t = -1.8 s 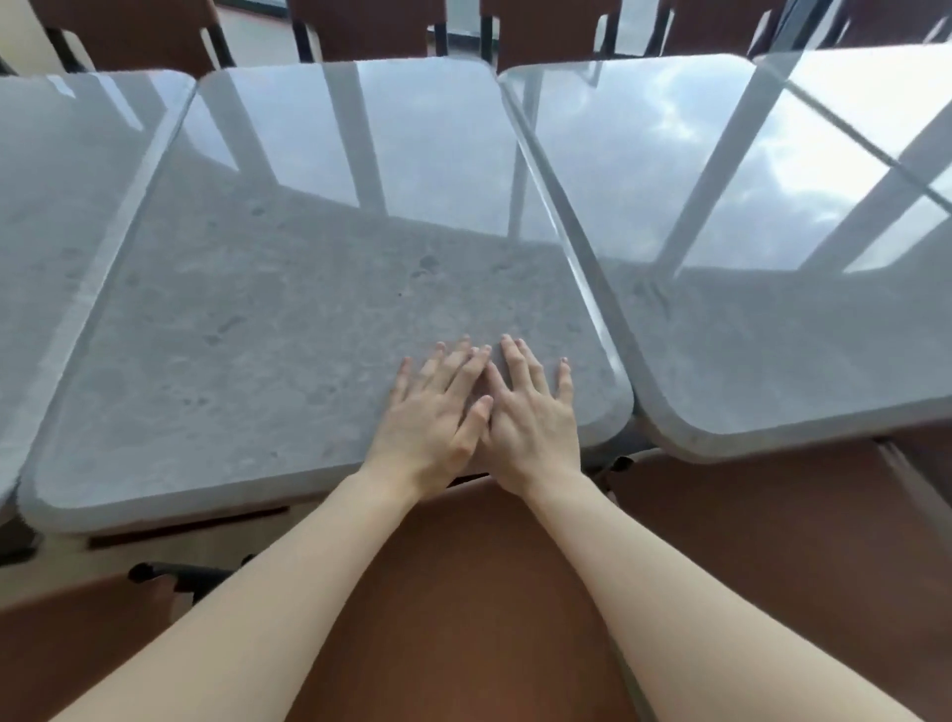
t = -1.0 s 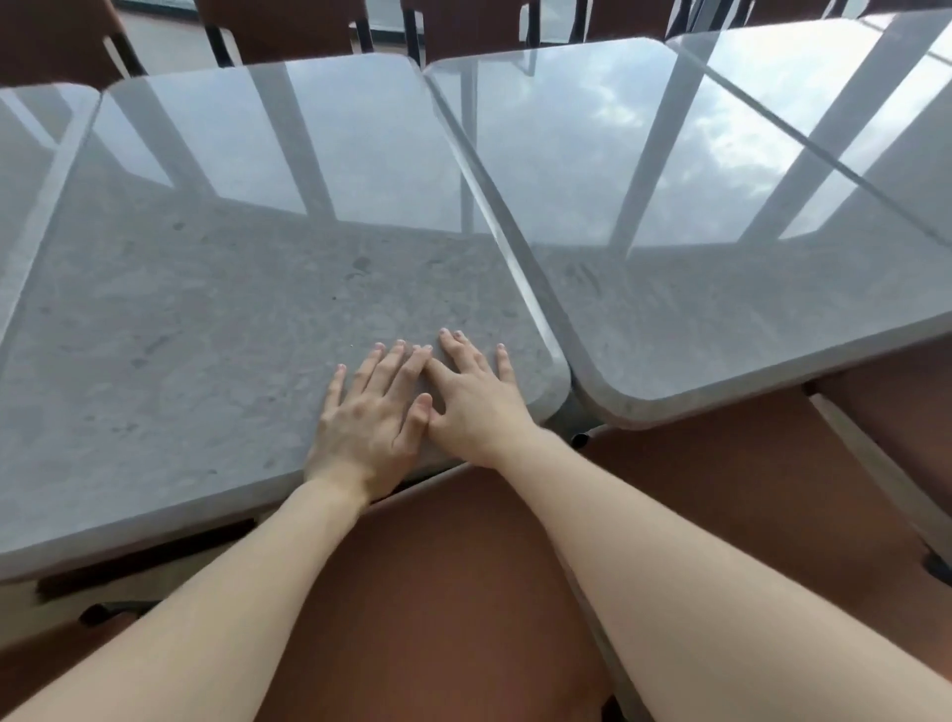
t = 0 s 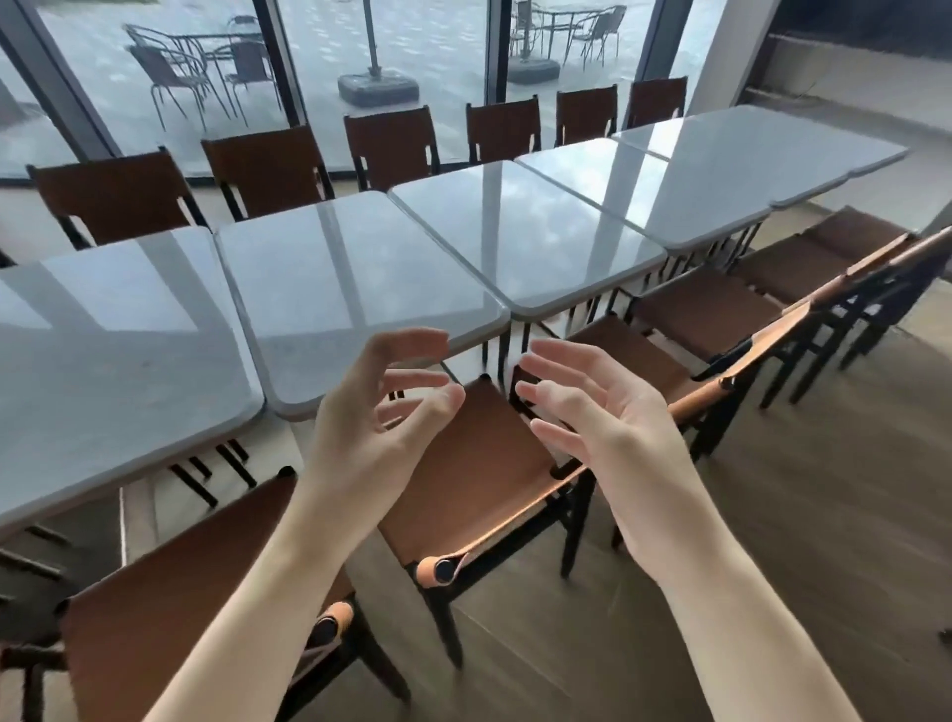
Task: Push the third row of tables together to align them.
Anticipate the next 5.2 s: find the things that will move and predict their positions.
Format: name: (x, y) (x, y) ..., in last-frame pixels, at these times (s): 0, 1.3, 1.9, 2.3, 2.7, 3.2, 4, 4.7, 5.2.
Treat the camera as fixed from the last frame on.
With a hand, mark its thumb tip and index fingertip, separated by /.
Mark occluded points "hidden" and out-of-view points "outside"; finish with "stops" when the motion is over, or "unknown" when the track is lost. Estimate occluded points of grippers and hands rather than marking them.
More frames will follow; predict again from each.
grey marble-top table: (357, 283) (357, 283) (357, 283) (357, 283) (357, 283) (357, 283) (373, 294) (383, 296) (381, 297)
left hand: (461, 385)/(450, 344) (594, 216)/(596, 211) (582, 331)/(587, 320) (615, 399)/(617, 384) (564, 425)/(565, 410) (413, 383)/(401, 366) (390, 391)/(382, 341) (390, 389)/(371, 339) (390, 387)/(372, 339)
right hand: (538, 383)/(529, 344) (654, 195)/(638, 180) (650, 268)/(634, 255) (669, 334)/(654, 324) (613, 362)/(598, 357) (455, 358)/(447, 342) (427, 370)/(416, 329) (426, 365)/(412, 322) (424, 364)/(409, 318)

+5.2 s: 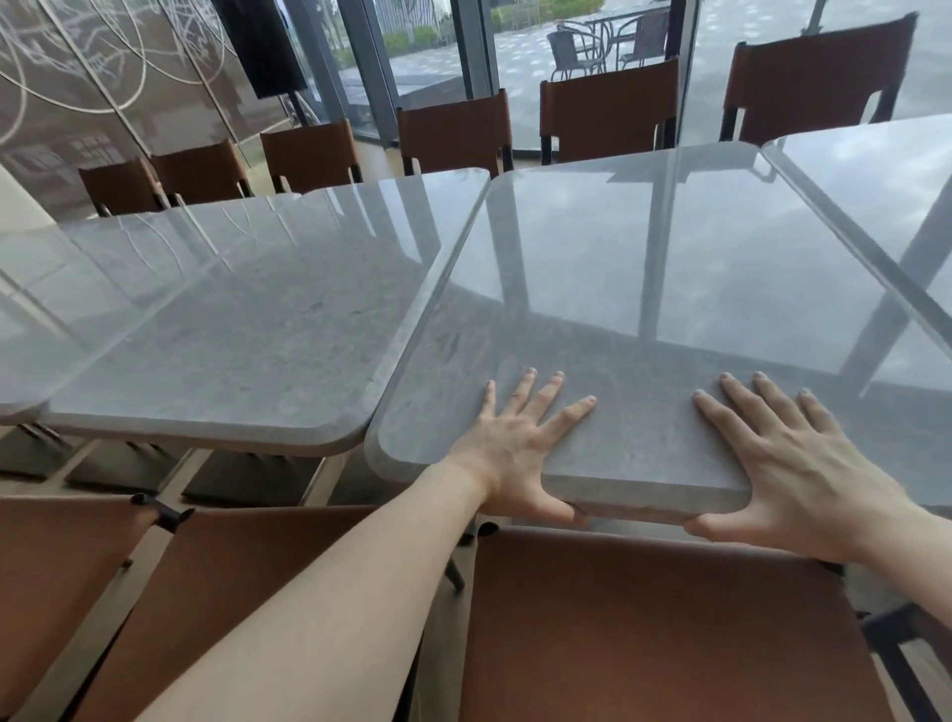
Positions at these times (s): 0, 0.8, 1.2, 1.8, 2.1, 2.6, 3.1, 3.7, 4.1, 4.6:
grey marble-top table: (662, 313) (606, 320) (608, 313) (616, 314) (614, 318) (609, 313) (615, 307) (638, 308) (641, 231) (641, 231)
left hand: (579, 513)/(591, 393) (577, 515)/(589, 394) (577, 513)/(589, 391) (576, 508)/(592, 390) (580, 496)/(593, 381) (579, 491)/(592, 376) (582, 478)/(593, 367) (591, 477)/(594, 370) (556, 381)/(549, 364) (424, 355)/(407, 343)
right hand: (683, 522)/(700, 382) (690, 530)/(701, 404) (689, 526)/(700, 401) (689, 522)/(700, 397) (682, 502)/(695, 387) (680, 492)/(692, 385) (677, 480)/(690, 370) (677, 478)/(691, 366) (615, 369)/(648, 382) (485, 377)/(500, 342)

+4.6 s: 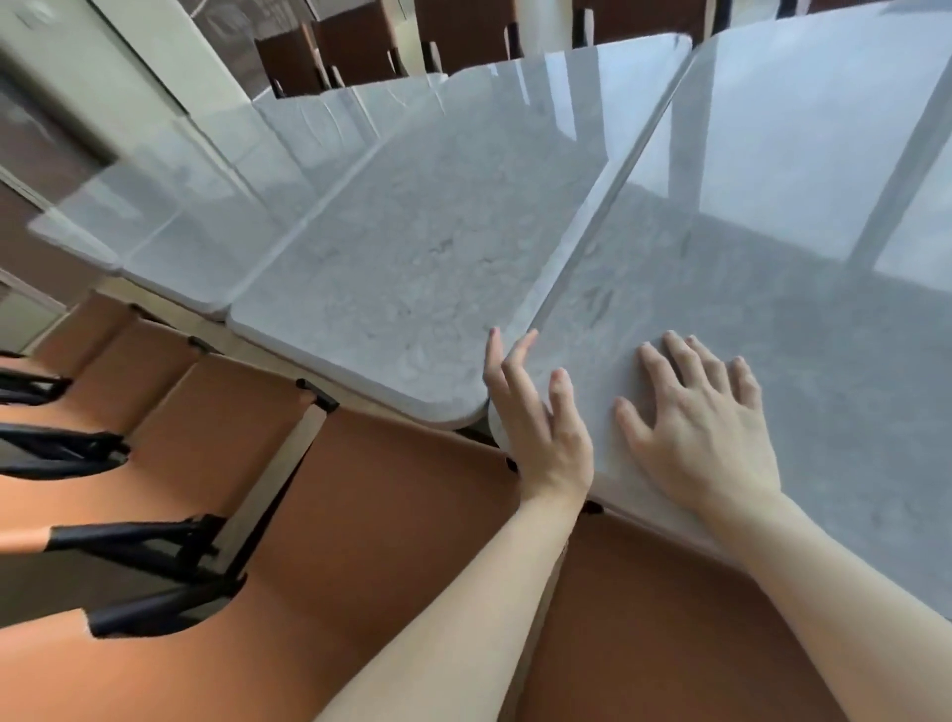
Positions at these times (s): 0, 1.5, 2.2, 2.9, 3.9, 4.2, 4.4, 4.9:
left hand: (550, 368)/(534, 336) (539, 376)/(480, 336) (701, 405)/(694, 386) (922, 567)/(913, 518) unknown
right hand: (623, 397)/(653, 345) (624, 396)/(653, 344) (774, 398)/(800, 340) outside unknown

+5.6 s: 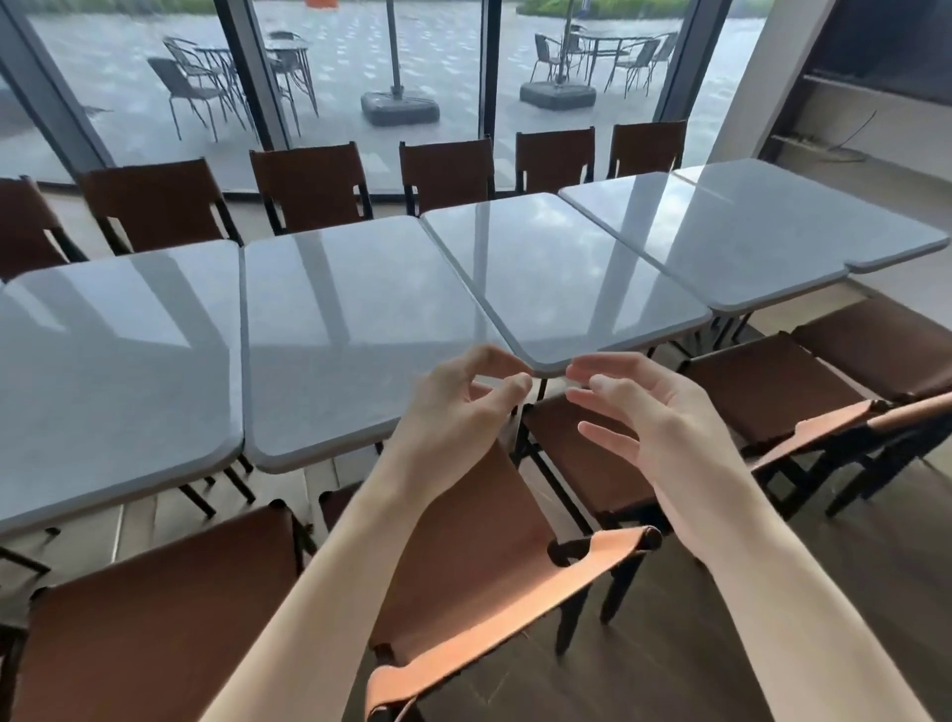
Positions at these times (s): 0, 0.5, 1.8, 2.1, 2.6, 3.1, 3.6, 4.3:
grey marble-top table: (364, 320) (364, 320) (388, 334) (389, 334) (391, 334) (388, 336) stops
left hand: (525, 372)/(535, 374) (514, 379)/(519, 379) (400, 438)/(380, 396) (400, 437)/(380, 396) (398, 438)/(380, 397) (401, 438)/(382, 383) stops
right hand: (595, 377)/(572, 361) (561, 369)/(545, 363) (427, 413)/(417, 368) (428, 412)/(418, 369) (434, 422)/(417, 377) (419, 430)/(419, 381) (417, 425)/(415, 378) (417, 423)/(410, 373)

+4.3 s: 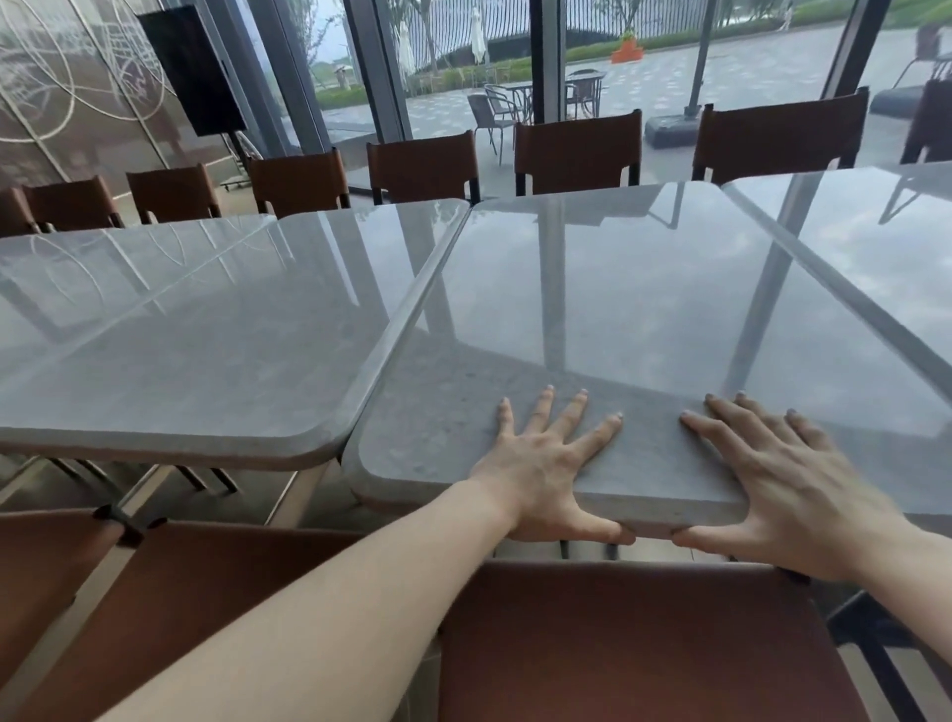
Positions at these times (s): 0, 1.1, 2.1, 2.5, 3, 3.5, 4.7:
grey marble-top table: (632, 335) (618, 326) (658, 281) (663, 279) (651, 294) (643, 287) (643, 287)
left hand: (628, 533)/(619, 409) (623, 491)/(611, 383) (614, 498)/(603, 391) (617, 499)/(605, 390) (619, 502)/(603, 388) (515, 386)/(488, 356) (628, 386)/(622, 318)
right hand: (682, 537)/(681, 407) (665, 491)/(678, 388) (671, 496)/(687, 400) (665, 460)/(683, 401) (581, 409)/(599, 362) (583, 400)/(597, 367) (594, 395)/(600, 350)

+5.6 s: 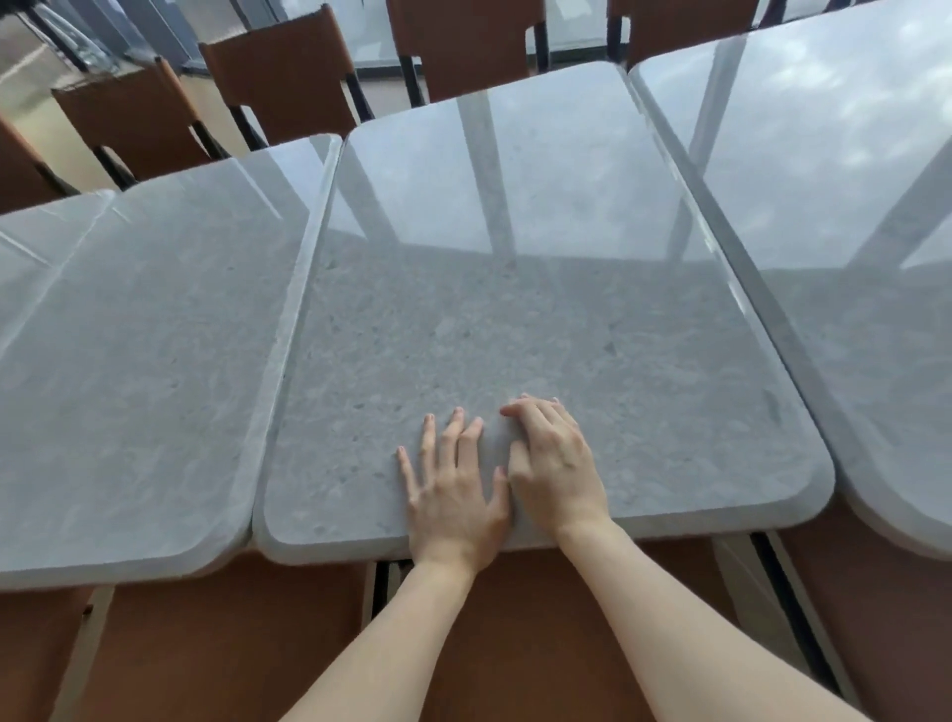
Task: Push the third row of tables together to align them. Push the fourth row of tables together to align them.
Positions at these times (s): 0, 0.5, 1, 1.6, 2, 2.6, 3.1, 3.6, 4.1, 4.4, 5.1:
left hand: (501, 466)/(478, 423) (499, 474)/(479, 429) outside/(821, 686) unknown
right hand: (524, 447)/(505, 419) (676, 474)/(652, 411) unknown

